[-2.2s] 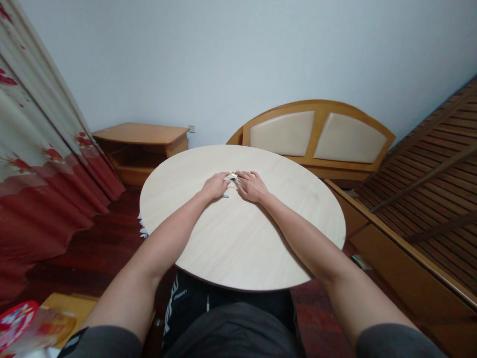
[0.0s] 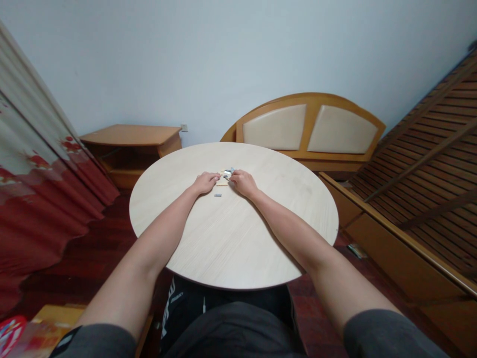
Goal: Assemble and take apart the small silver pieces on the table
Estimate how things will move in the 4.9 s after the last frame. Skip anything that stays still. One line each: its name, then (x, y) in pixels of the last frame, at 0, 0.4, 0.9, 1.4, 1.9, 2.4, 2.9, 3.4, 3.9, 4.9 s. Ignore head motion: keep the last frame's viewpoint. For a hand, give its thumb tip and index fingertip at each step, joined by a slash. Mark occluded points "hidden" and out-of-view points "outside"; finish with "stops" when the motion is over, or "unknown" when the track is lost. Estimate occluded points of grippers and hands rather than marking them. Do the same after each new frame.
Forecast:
left hand: (216, 178)/(221, 177) (217, 177)/(221, 179) (219, 177)/(223, 174) (224, 179)/(226, 179) stops

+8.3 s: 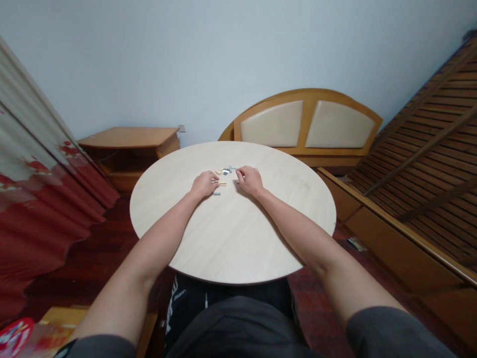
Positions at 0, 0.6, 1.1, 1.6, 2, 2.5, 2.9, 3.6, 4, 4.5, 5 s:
small gray building piece: (230, 171) (229, 172) (245, 175) (254, 176) (228, 178) stops
flat silvery white plate: hidden (233, 175) (241, 180) (241, 180) hidden hidden hidden hidden hidden hidden hidden
left hand: (218, 185)/(219, 182) (216, 183)/(220, 184) (215, 183)/(219, 184) (216, 181)/(219, 182) (224, 180)/(227, 178) stops
right hand: (237, 172)/(235, 174) (231, 175)/(227, 172) (247, 170)/(247, 176) (259, 177)/(253, 174) (231, 181)/(224, 180) (227, 180)/(223, 180) (230, 179)/(229, 181) stops

